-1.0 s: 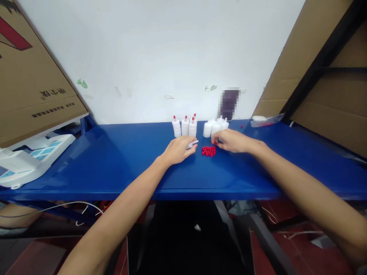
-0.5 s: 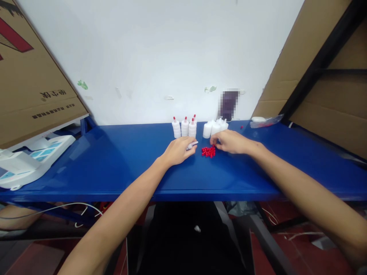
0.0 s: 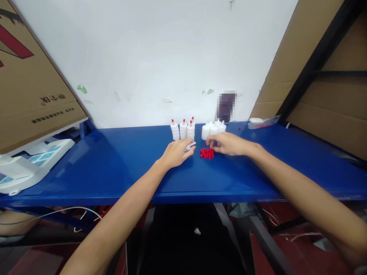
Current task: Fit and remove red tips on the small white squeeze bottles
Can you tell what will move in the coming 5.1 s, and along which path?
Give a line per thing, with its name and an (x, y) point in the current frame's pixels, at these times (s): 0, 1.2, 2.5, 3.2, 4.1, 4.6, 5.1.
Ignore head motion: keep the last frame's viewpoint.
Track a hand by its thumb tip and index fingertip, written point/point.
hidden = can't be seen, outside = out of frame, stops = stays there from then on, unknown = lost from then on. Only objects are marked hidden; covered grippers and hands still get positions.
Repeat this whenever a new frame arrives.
left hand: (194, 148)/(193, 147) (198, 149)/(196, 143) (192, 144)/(193, 144) (192, 145)/(193, 145) (197, 146)/(196, 135) (193, 143)/(194, 146) (202, 153)/(198, 147)
right hand: (214, 148)/(208, 146) (218, 127)/(219, 130) (215, 143)/(213, 145) (213, 146)/(209, 149) (210, 133)/(213, 138) (225, 124)/(227, 131) (198, 147)/(204, 150)

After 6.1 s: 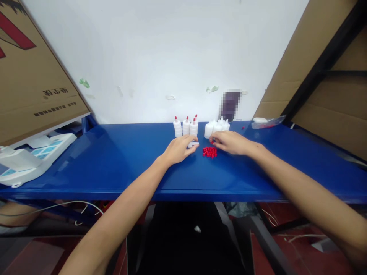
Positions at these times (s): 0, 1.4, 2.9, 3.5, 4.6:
small white squeeze bottle: (192, 145) (198, 140) (225, 134) (227, 131) (227, 131)
small white squeeze bottle: (194, 129) (194, 129) (195, 138) (199, 138) (192, 137)
left hand: (197, 146)/(198, 143) (201, 147)/(201, 132) (197, 134)/(194, 114) (201, 141)/(203, 134) (197, 136)/(198, 131)
right hand: (214, 144)/(211, 144) (206, 136)/(210, 142) (226, 121)/(233, 127) (205, 137)/(207, 138) (217, 144)/(216, 144)

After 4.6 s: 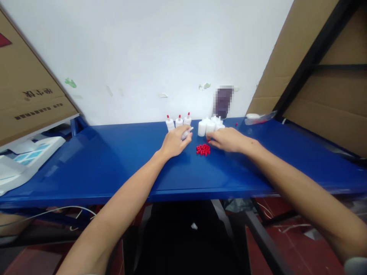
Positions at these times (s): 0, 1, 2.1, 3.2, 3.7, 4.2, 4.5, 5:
small white squeeze bottle: (185, 135) (186, 137) (185, 135) (189, 140) (191, 141) (193, 143) (193, 142) (192, 140)
left hand: (190, 134)/(192, 129) (192, 137)/(191, 138) (193, 134)/(193, 135) (194, 142)/(194, 142) (192, 145)/(195, 143) (194, 146)/(197, 145) (194, 146)/(197, 145) (195, 143)/(198, 139)
right hand: (211, 142)/(211, 142) (210, 144)/(208, 146) (207, 134)/(209, 136) (210, 141)/(209, 141) (211, 144)/(205, 145) (208, 145)/(206, 147) (207, 146)/(205, 148) (201, 138)/(199, 140)

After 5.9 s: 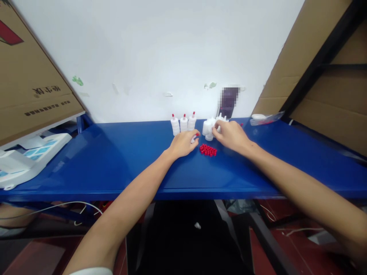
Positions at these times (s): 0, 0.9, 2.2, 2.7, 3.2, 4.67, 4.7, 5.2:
small red bottle tip: (198, 135) (199, 137) (199, 138) (199, 137) (199, 137) (205, 133) (205, 133) hidden
left hand: (197, 139)/(200, 137) (197, 142)/(201, 140) (197, 142)/(200, 141) (197, 142)/(200, 141) (197, 142)/(200, 141) (203, 138)/(205, 128) (204, 139)/(206, 128) (205, 141)/(206, 138)
right hand: (213, 128)/(214, 130) (212, 131)/(214, 135) (214, 146)/(218, 150) (212, 143)/(215, 147) (214, 147)/(218, 150) (205, 137)/(206, 138) (204, 137)/(206, 139) (204, 138)/(210, 142)

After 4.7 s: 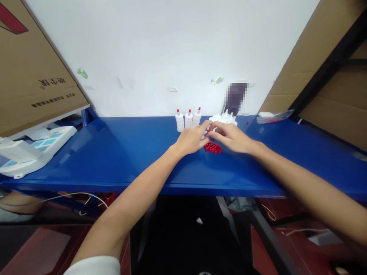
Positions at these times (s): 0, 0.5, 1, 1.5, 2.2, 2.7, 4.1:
small white squeeze bottle: (204, 134) (205, 137) (199, 136) (198, 136) (202, 137) (194, 131) (201, 134)
left hand: (208, 136)/(211, 125) (209, 138)/(210, 135) (201, 136)/(206, 133) (199, 136)/(204, 134) (207, 138)/(212, 125) (197, 128)/(201, 127) (201, 135)/(208, 131)
right hand: (209, 134)/(210, 135) (209, 135)/(215, 139) (218, 139)/(223, 140) (222, 147)/(220, 147) (207, 135)/(209, 138) (220, 124)/(219, 122) (213, 128)/(218, 136)

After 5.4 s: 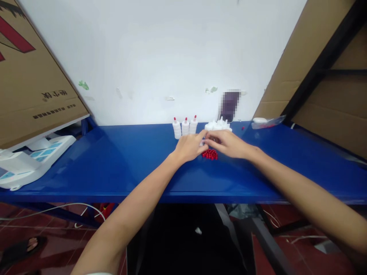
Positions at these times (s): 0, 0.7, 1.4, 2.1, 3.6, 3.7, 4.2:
small white squeeze bottle: (202, 143) (197, 140) (197, 141) (197, 140) (194, 148) stops
left hand: (206, 144)/(206, 134) (204, 138)/(204, 137) (204, 139)/(206, 137) (203, 137)/(204, 137) (196, 149)/(199, 149) (197, 148)/(200, 149) (199, 149)/(205, 149)
right hand: (207, 141)/(208, 145) (216, 130)/(213, 128) (213, 130)/(210, 126) (206, 138)/(205, 135) (212, 127)/(213, 125) (212, 126)/(213, 124) (217, 125)/(227, 137)

